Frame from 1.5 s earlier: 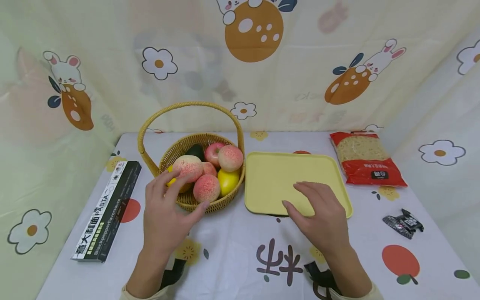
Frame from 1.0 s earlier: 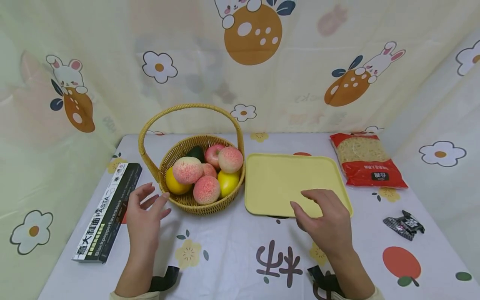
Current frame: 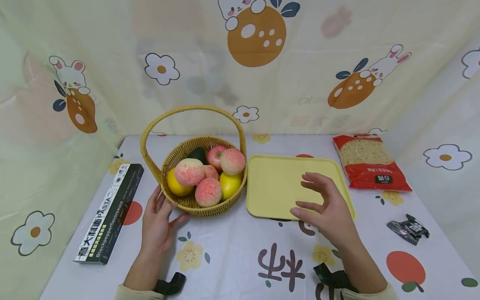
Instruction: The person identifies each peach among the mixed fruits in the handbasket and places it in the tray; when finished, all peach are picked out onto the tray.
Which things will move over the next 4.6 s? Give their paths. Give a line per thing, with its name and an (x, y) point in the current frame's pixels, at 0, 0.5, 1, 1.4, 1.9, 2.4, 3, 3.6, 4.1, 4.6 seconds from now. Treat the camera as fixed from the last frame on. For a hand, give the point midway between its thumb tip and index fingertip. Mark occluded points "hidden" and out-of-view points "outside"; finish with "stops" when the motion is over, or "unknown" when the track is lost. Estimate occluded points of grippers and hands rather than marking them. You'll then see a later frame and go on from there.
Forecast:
pink and cream peach: (190, 172) (190, 172) (190, 172) (190, 172) (185, 173) (186, 169) (188, 163) (220, 170) (257, 168) (292, 165)
right hand: (304, 188) (247, 174) (202, 169) (189, 170) (187, 180) (193, 175) (191, 168) (223, 175) (258, 173) (290, 169)

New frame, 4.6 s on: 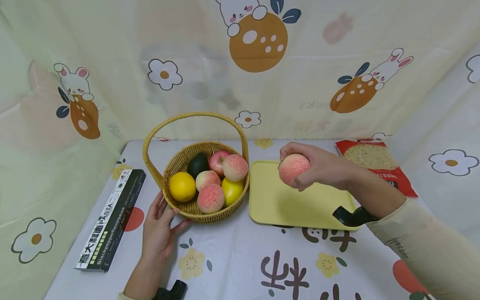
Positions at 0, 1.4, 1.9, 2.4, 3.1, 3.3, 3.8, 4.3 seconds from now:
pink and cream peach: (295, 170) (265, 165) (264, 166) (265, 168) (264, 173) stops
right hand: (293, 174) (265, 165) (264, 168) (266, 166) (281, 165) (288, 167) (299, 174) (290, 187)

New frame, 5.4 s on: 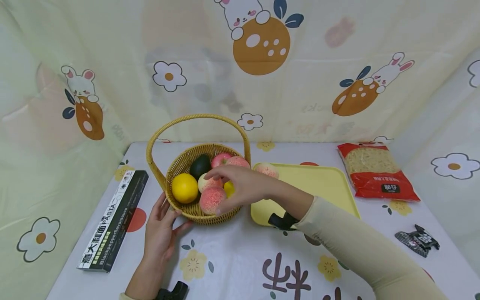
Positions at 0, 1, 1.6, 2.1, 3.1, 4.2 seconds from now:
pink and cream peach: (213, 200) (210, 200) (209, 201) (208, 200) (214, 192) (316, 177)
right hand: (220, 193) (212, 208) (211, 209) (211, 210) (216, 198) (309, 180)

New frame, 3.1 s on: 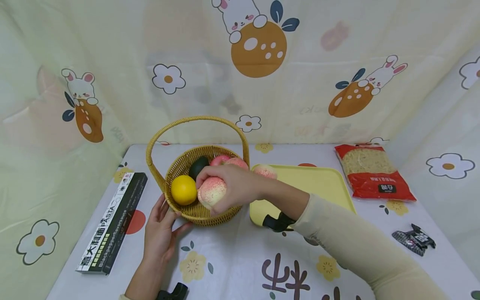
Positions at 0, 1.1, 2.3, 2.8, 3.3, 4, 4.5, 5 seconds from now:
pink and cream peach: (213, 193) (313, 175) (292, 169) (293, 171) (290, 171) (291, 180) stops
right hand: (215, 199) (307, 181) (291, 175) (290, 176) (291, 173) (314, 169) (326, 178) (316, 182)

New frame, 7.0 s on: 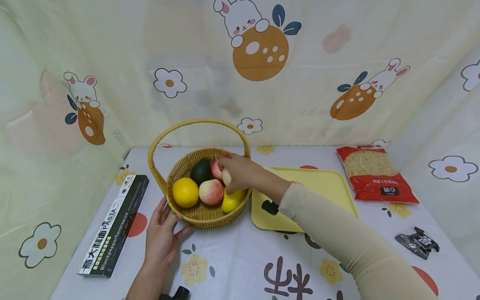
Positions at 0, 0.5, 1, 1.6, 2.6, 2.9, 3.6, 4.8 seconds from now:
pink and cream peach: (230, 175) (225, 174) (221, 177) (244, 172) (309, 176) (331, 181) (325, 176) (323, 179)
right hand: (232, 181) (226, 179) (223, 181) (243, 176) (305, 177) (325, 179) (321, 174) (322, 172)

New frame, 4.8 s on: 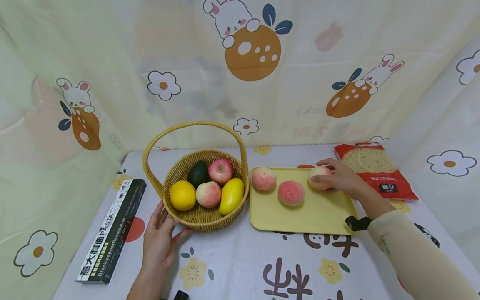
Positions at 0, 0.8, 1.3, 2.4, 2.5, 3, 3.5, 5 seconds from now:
pink and cream peach: (320, 178) (309, 179) stops
right hand: (320, 170) (336, 176) (338, 193) (219, 181) (213, 181) (203, 189) (207, 198) (206, 196)

